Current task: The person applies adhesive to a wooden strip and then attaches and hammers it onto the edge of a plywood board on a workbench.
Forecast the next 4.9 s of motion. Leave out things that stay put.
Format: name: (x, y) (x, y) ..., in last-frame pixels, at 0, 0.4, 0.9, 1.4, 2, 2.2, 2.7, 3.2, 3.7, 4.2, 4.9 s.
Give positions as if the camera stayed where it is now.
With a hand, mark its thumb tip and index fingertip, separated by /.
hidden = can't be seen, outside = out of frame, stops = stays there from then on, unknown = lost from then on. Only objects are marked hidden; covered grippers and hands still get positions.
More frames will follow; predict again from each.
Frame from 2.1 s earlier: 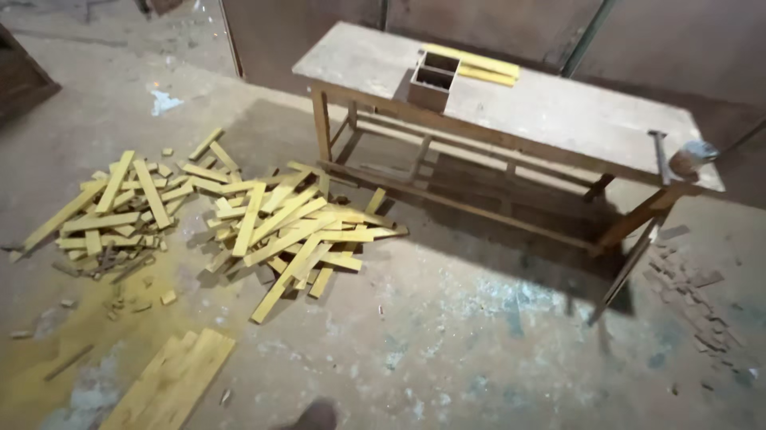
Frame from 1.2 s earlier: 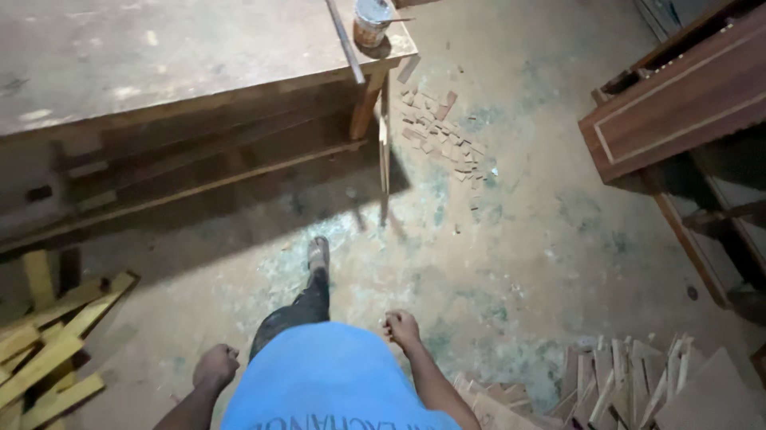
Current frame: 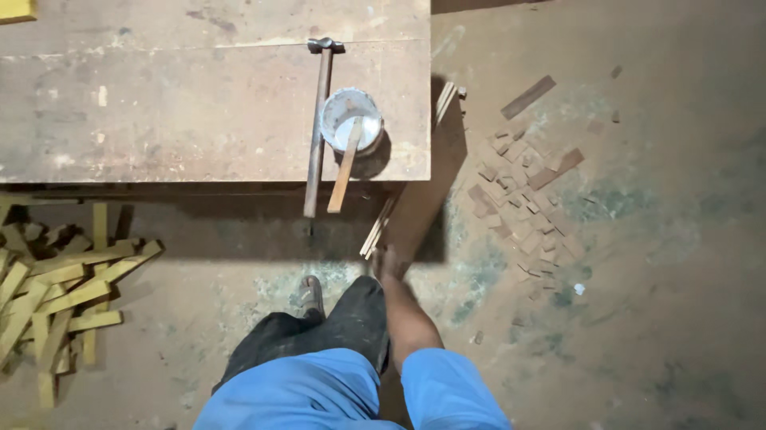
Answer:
square plywood board: (429, 185) (451, 183) (509, 209) outside (284, 27) (203, 73) (166, 115) (83, 38) outside outside (166, 68)
left hand: (177, 387)/(168, 389) (180, 403)/(169, 421) (191, 359)/(200, 330) (220, 287)/(230, 278) outside/(41, 129) (20, 167)/(35, 163) (17, 213)/(27, 211) outside outside outside (20, 157)/(37, 160)
right hand: (375, 240)/(389, 238) (401, 253)/(421, 248) (528, 249)/(529, 248) outside (202, 347)/(215, 348) (200, 209)/(204, 202) (239, 173)/(258, 146) (247, 147)/(260, 130) (245, 137)/(246, 130) (207, 150)/(228, 146) (234, 146)/(260, 139)

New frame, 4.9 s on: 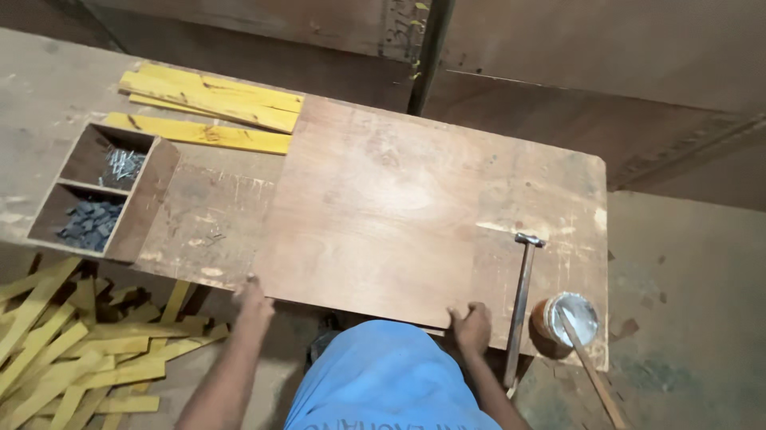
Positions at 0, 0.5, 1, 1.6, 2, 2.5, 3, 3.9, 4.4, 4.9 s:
square plywood board: (377, 217) (391, 209) stops
yellow wooden strip: (197, 133) (197, 133) (192, 132) (275, 169) (338, 215) (362, 238) (368, 243) (344, 254) (376, 249) (360, 256)
left hand: (251, 273)/(253, 274) (274, 260)/(269, 256) (263, 159)/(262, 145) (342, 209)/(346, 190) (340, 233)/(355, 211) (376, 243)/(378, 229) (338, 346)/(337, 335) (320, 381)/(313, 372) (316, 332)/(311, 323) (359, 300)/(362, 295)
right hand: (450, 309)/(472, 308) (467, 305)/(491, 302) (441, 314)/(456, 310) (407, 388)/(418, 392) (450, 346)/(455, 341) (469, 299)/(485, 278) (449, 291)/(458, 285) (382, 297)/(396, 291) (459, 298)/(463, 288) (431, 323)/(417, 300)

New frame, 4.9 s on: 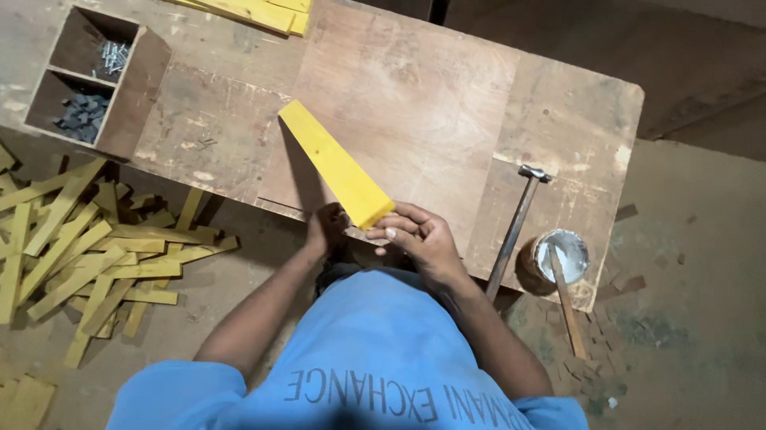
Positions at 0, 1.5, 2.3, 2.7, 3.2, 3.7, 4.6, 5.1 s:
yellow wooden strip: (330, 159) (314, 151) (368, 181) (369, 189) (372, 190) (365, 201) stops
wooden glue spreader stick: (567, 301) (567, 301) (567, 301) (567, 301) (568, 301) (582, 298) (568, 306) (545, 321)
left hand: (345, 216)/(348, 211) (295, 281)/(278, 242) (315, 246)/(300, 217) (308, 191)/(293, 154) (301, 147)/(298, 138) (292, 167)/(290, 162) (292, 181)/(293, 173) (294, 183)/(290, 175)
right hand: (390, 230)/(384, 208) (374, 221)/(371, 178) (455, 246)/(455, 231) (467, 257)/(467, 241) (549, 286)/(550, 277) (581, 293)/(580, 294) (558, 313)/(565, 306) (541, 333)/(535, 332)

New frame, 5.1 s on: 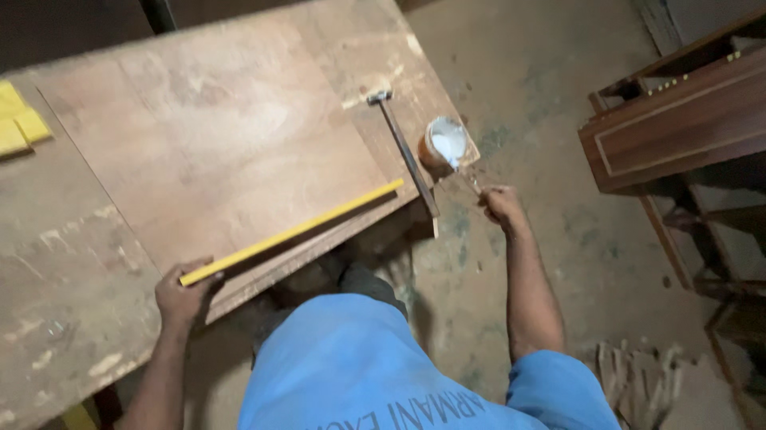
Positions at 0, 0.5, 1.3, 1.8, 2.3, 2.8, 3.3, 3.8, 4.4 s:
yellow wooden strip: (294, 232) (307, 246) (324, 264) (300, 274) (297, 274) stops
wooden glue spreader stick: (475, 186) (469, 199) (390, 264) (370, 281) (401, 245) (414, 222) (396, 228) (399, 222) (401, 198)
left hand: (221, 275)/(209, 272) (237, 301)/(224, 302) (256, 336)/(241, 334) (228, 351)/(216, 352) (217, 350)/(207, 352) stops
right hand: (485, 194)/(480, 197) (481, 209)/(475, 212) (418, 284)/(406, 271) (397, 298)/(389, 283) (420, 262)/(415, 248) (425, 238)/(423, 226) (408, 250)/(407, 232) (409, 241)/(411, 224) (409, 221)/(411, 205)

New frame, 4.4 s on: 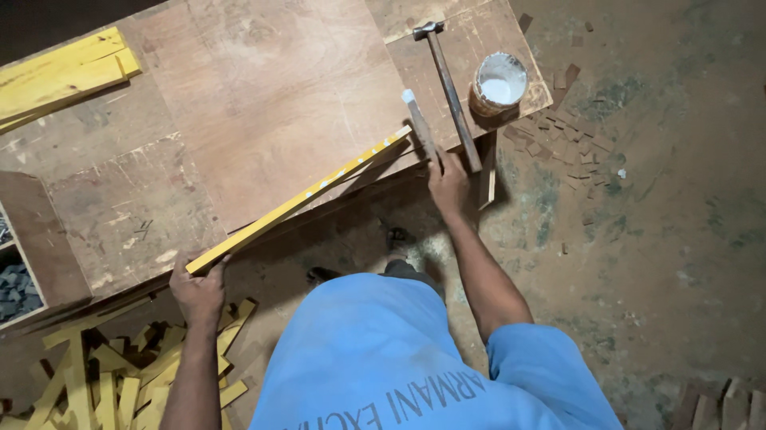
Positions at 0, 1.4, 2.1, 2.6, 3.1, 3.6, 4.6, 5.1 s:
wooden glue spreader stick: (425, 137) (393, 178) (412, 160) (386, 166) (399, 170) (343, 224) (419, 139) (403, 155)
left hand: (222, 256)/(207, 255) (222, 257)/(208, 253) (223, 254)/(208, 250) (227, 251)/(211, 250) (227, 251)/(211, 249) (232, 255)/(217, 254) (239, 263)/(228, 262) (240, 263)/(228, 263)
right hand: (432, 164)/(436, 146) (407, 201)/(401, 182) (427, 177)/(421, 163) (390, 191)/(390, 174) (413, 190)/(408, 175) (361, 240)/(351, 220) (404, 138)/(404, 132) (390, 155)/(386, 142)

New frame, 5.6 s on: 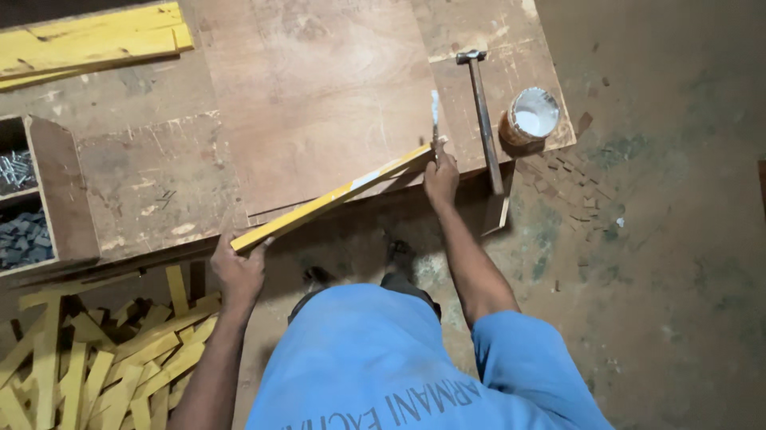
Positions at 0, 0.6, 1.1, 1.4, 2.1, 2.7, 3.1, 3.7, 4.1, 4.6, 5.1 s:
yellow wooden strip: (336, 195) (335, 189) (338, 190) (339, 191) (353, 174) (353, 175) (353, 175) (348, 176) (341, 174) (338, 177) (331, 177)
wooden glue spreader stick: (437, 146) (452, 179) (418, 169) (420, 163) (386, 185) (422, 177) (367, 193) (334, 226) (333, 237) (311, 222) (280, 257)
left hand: (266, 239)/(253, 236) (260, 232)/(244, 228) (256, 233)/(245, 225) (253, 233)/(244, 225) (288, 215)/(274, 212) (292, 216)/(277, 212) (290, 217)/(277, 212) (292, 217)/(276, 211) (287, 213)/(276, 207) stops
right hand: (434, 163)/(437, 140) (453, 178)/(442, 183) (425, 177)/(420, 172) (429, 163)/(426, 167) (393, 208)/(394, 191) (427, 189)/(426, 179) (370, 222)/(370, 206) (356, 250)/(351, 234) (357, 255)/(353, 240) (326, 255)/(319, 235) (310, 275)/(300, 258)

